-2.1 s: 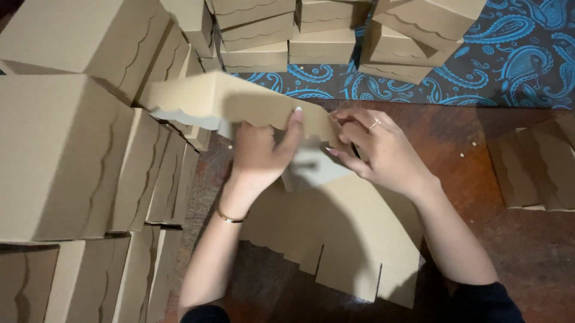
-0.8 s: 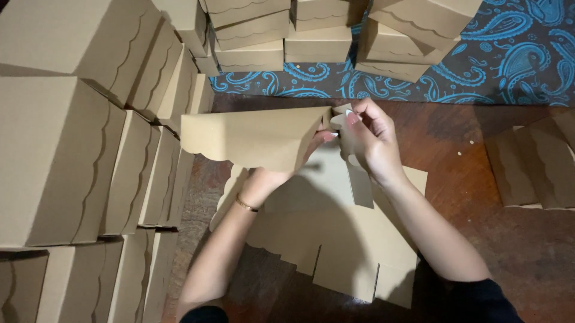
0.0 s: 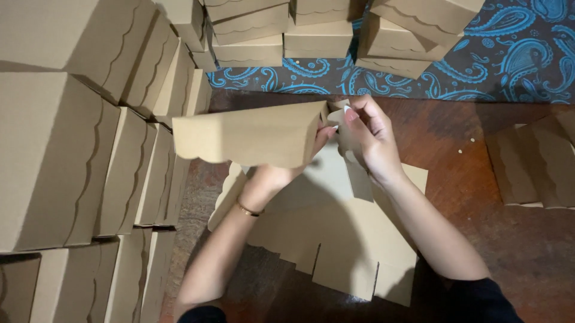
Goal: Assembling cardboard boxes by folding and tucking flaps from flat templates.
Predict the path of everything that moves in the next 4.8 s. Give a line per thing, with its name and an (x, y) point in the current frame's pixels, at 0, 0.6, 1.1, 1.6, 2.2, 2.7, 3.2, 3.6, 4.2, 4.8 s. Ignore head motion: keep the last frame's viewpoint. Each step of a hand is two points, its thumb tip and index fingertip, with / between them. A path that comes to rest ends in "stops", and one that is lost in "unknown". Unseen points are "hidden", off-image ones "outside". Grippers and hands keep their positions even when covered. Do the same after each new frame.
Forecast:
scalloped brown cardboard box template: (298, 147) (297, 148) (300, 147) (300, 146) (301, 146) (305, 97) (306, 116) (302, 123) (310, 145) (316, 135)
left hand: (337, 132)/(324, 139) (340, 139)/(326, 136) (344, 146)/(328, 133) (353, 147)/(333, 126) (355, 152)/(330, 121) (321, 136)/(315, 91) (272, 129)/(241, 103) (266, 139)/(261, 123) (272, 138)/(262, 89) (280, 156)/(288, 118)
right hand: (349, 114)/(342, 121) (356, 116)/(355, 125) (358, 114)/(359, 127) (362, 114)/(362, 126) (364, 113)/(364, 127) (365, 93)/(365, 96) (359, 100)/(356, 102) (341, 123)/(340, 88) (322, 240)/(313, 188) (340, 176)/(359, 165)

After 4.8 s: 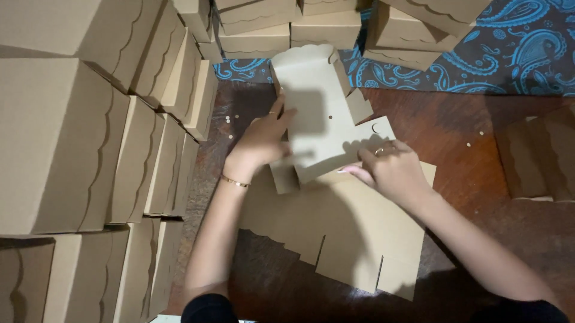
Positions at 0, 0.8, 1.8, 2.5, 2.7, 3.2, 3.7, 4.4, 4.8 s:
scalloped brown cardboard box template: (322, 130) (322, 119) (336, 137) (380, 183) (370, 183) (337, 191) (328, 183) (336, 110) (343, 115)
left hand: (285, 150)/(294, 112) (300, 164)/(286, 156) (341, 195)/(332, 189) (353, 221)/(358, 160) (354, 213)/(357, 147) (342, 165)/(348, 155) (311, 166)/(317, 164) (278, 145)/(311, 106) (330, 134)/(314, 113)
right hand: (346, 171)/(365, 160) (338, 147)/(360, 139) (365, 188)/(378, 188) (502, 151)/(463, 134) (485, 149)/(437, 134) (362, 185)/(335, 165) (340, 142)/(358, 107) (401, 95)/(445, 45) (377, 110)/(387, 107)

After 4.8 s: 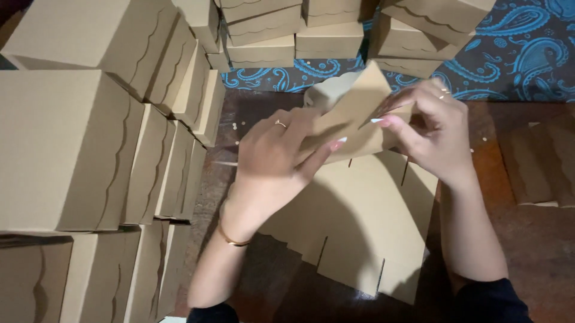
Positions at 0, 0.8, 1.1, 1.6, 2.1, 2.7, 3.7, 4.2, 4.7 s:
scalloped brown cardboard box template: (346, 121) (356, 114) (343, 118) (338, 99) (323, 95) (316, 95) stops
left hand: (333, 139)/(318, 119) (366, 174)/(352, 177) (359, 148)/(346, 171) (357, 132)/(349, 143) (348, 126)/(345, 139) (335, 122)/(344, 132) stops
right hand: (379, 117)/(389, 113) (453, 125)/(420, 116) (459, 150)/(433, 120) (397, 119)/(400, 113) (367, 126)/(370, 114) (357, 125)/(359, 118) (356, 127)/(357, 124) (360, 125)/(359, 125) (364, 122)/(363, 123)

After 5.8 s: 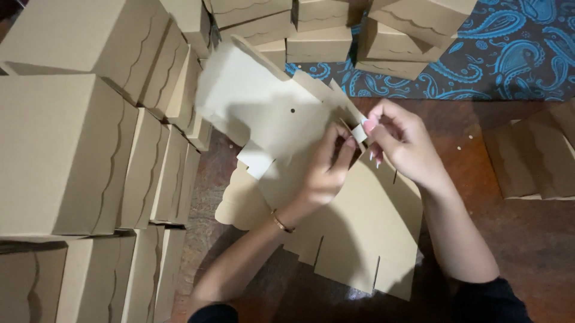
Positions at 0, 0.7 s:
right hand: (372, 127)/(366, 130) (348, 129)/(353, 141)

